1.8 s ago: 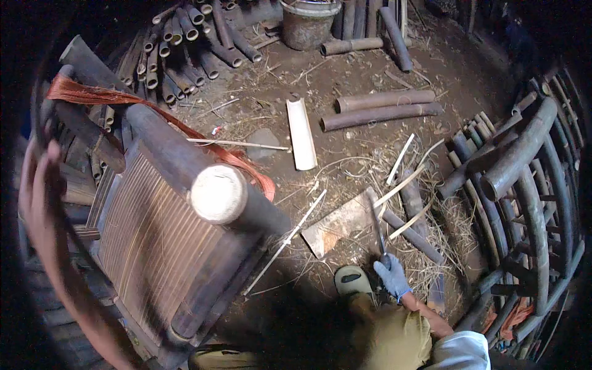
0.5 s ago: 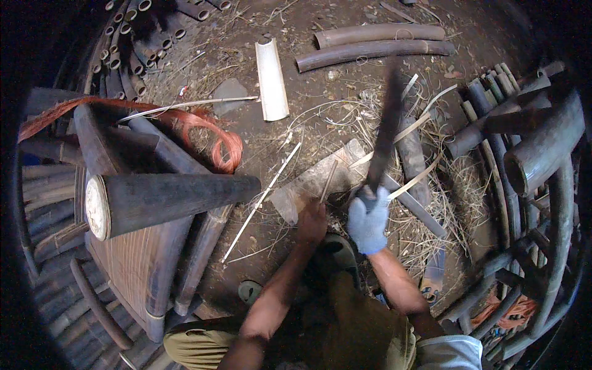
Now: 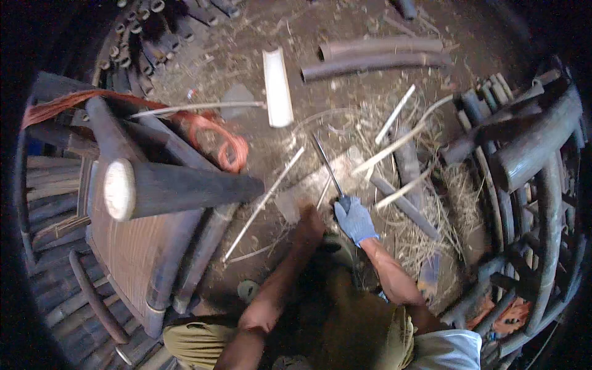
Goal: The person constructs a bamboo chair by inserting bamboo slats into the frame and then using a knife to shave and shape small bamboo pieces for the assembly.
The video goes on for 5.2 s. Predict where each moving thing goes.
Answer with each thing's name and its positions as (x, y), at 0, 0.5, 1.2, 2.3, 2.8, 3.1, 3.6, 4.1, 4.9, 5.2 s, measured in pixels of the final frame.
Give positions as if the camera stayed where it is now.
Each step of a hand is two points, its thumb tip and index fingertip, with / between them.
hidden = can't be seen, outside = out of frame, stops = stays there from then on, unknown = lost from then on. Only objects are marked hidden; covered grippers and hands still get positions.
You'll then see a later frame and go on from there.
machete knife: (331, 173) (330, 173) (199, 300) hidden hidden hidden hidden hidden hidden hidden
thin bamboo slat: (323, 194) (323, 211) (74, 199) (79, 194) (80, 192) (79, 191) (78, 194) (79, 195) (91, 183) (92, 183)
thin orange string: hidden hidden hidden hidden hidden hidden hidden (108, 210) (98, 218) (101, 217)
left hand: (319, 224)/(317, 216) (320, 221)/(320, 206) (84, 172)/(87, 180) (77, 169)/(79, 173) (74, 166)/(79, 169) (76, 169)/(76, 165) (111, 214)/(112, 207) (81, 227)/(82, 226) (81, 205)/(72, 191) (81, 205)/(77, 191)
right hand: (337, 206)/(345, 204) (341, 214)/(347, 213) (108, 205)/(91, 172) unknown

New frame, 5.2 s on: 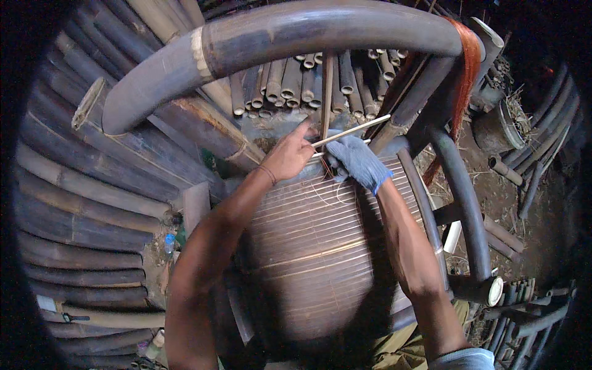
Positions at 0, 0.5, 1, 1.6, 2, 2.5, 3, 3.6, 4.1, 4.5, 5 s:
thin orange string: (324, 190) hidden hidden (350, 206) (322, 197) (321, 196) (324, 196) (323, 159) (326, 183) (387, 217) (367, 197)
left hand: (310, 147)/(312, 122) (324, 172)/(322, 159) (303, 152)/(305, 124) (309, 149)/(312, 130) (319, 152)/(314, 142) (314, 149)/(306, 140) (312, 150)/(308, 147) (320, 152)/(315, 154) (321, 150)/(309, 151) (320, 120)/(317, 118) (314, 119)/(320, 127)
right hand: (329, 147)/(330, 157) (328, 206)/(332, 183) (357, 133)/(357, 138) (330, 150)/(330, 149) (326, 145)/(325, 146) (325, 147)/(322, 143) (332, 140)/(337, 146) (314, 155)/(325, 147) (324, 204)/(327, 204) (479, 309)/(468, 300) (446, 263)/(478, 235)

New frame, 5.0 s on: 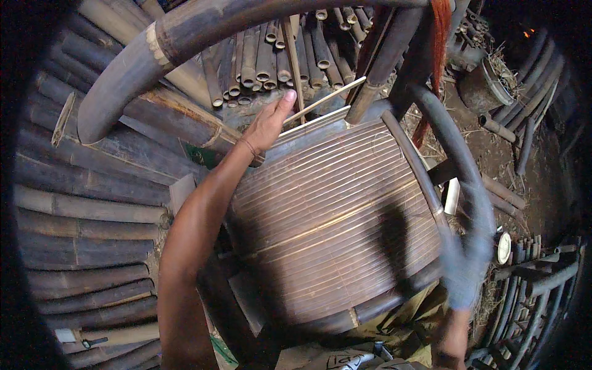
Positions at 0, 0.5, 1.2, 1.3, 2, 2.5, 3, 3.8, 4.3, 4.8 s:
thin bamboo slat: (310, 108) (319, 106) (321, 105) (322, 106) (329, 104) (339, 113) (302, 121) (303, 121) (313, 121) (317, 118)
thin orange string: (358, 164) (333, 147) (376, 147) (378, 145) (383, 147) (379, 147) (374, 146) hidden hidden hidden
left hand: (291, 92)/(300, 101) (307, 104)/(301, 125) (313, 109)/(299, 126) (312, 108)/(298, 126) (358, 52)/(347, 46) (308, 74)/(308, 62) (273, 93)/(267, 86) (276, 110)/(276, 90) (296, 96)/(293, 81) (308, 123)/(307, 133)
right hand: (450, 224)/(480, 190) (349, 146)/(347, 159) (289, 190)/(296, 189) (293, 190)/(300, 191) (360, 173)/(364, 175) (355, 173)/(359, 176) (360, 171)/(361, 168) (420, 89)/(417, 78) (313, 101)/(302, 84) (340, 129)/(347, 104)

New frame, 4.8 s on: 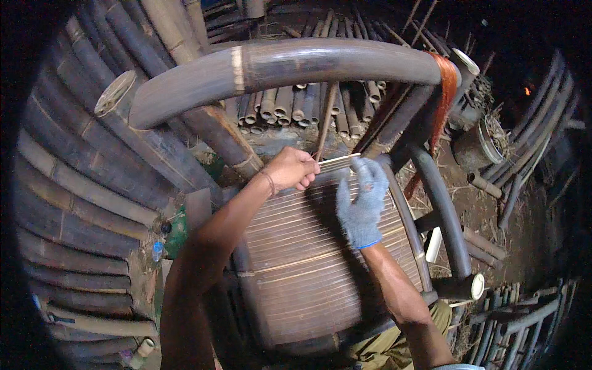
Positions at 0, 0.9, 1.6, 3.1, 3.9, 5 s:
thin orange string: hidden (363, 216) hidden (367, 223) (375, 221) (382, 252)
left hand: (316, 166)/(313, 174) (304, 161)/(307, 146) (306, 162)/(311, 147) (302, 154)/(300, 137) (307, 138)/(307, 145) (306, 166)/(305, 158)
right hand: (345, 176)/(354, 156) (374, 238)/(381, 220) (321, 186)/(340, 187) (453, 323)/(460, 318) (417, 258)/(420, 252) (410, 180)/(403, 179)

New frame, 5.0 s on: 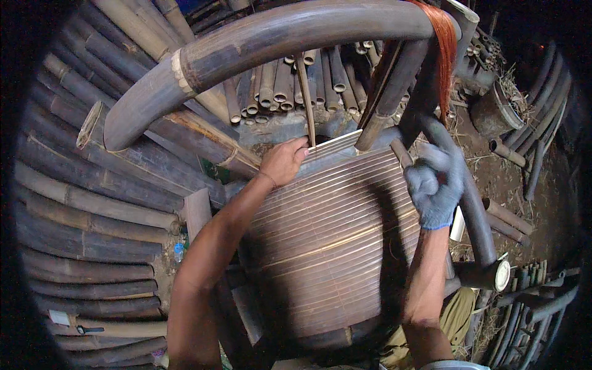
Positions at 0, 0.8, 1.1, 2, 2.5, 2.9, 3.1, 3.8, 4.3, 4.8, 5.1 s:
machete knife: hidden hidden hidden (464, 289) (464, 289) (464, 289) (464, 289) (459, 276) (489, 310) (509, 312) (499, 304)
dark split bamboo piece: hidden hidden hidden (495, 319) (495, 319) (481, 320) (495, 339) (474, 339) (510, 320) (517, 326) (513, 330)
long curved bamboo strip: hidden hidden hidden (485, 287) (523, 268) (535, 306) stops
left hand: (306, 151)/(306, 142) (309, 153)/(306, 145) (307, 172)/(299, 150) (489, 296)/(492, 291) (427, 330)/(424, 325) (429, 333)/(428, 328) (462, 329)/(475, 320) (450, 308)/(450, 299) (485, 301)/(487, 293) (488, 305)/(492, 299) (484, 312)/(488, 307)
right hand: (420, 156)/(412, 155) (362, 202)/(356, 211) (379, 268)/(387, 234) (458, 312)/(458, 313) (489, 284)/(487, 283) (464, 338)/(469, 337) (479, 341)/(491, 330) (440, 299)/(447, 294) (473, 326)/(483, 319) (488, 338)/(496, 326) (483, 334)/(487, 325)

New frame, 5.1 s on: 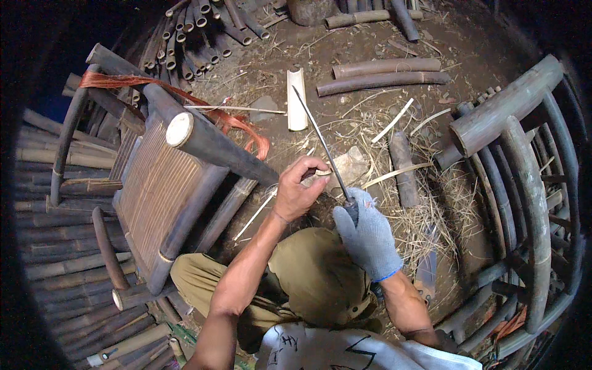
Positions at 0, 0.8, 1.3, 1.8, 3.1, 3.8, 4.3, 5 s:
machete knife: (327, 154) (317, 147) (310, 105) (339, 101) (330, 152) (319, 154) (344, 172) (372, 178)
dark split bamboo piece: (320, 175) (314, 169) hidden hidden (321, 161) (315, 176) (341, 163) (372, 147)
left hand: (325, 178)/(322, 168) (315, 172)/(313, 159) (382, 106)/(374, 85) (382, 139)/(376, 119) (324, 168)/(317, 153) (323, 178)/(325, 168) (351, 115)/(350, 91) (392, 156)/(385, 127)
right hand: (339, 211)/(349, 194) (332, 200)/(343, 197) (333, 167)/(346, 166) (360, 178)/(366, 181) (341, 204)/(349, 202) (332, 208)/(346, 211) (343, 196)/(352, 204) (371, 192)/(384, 187)

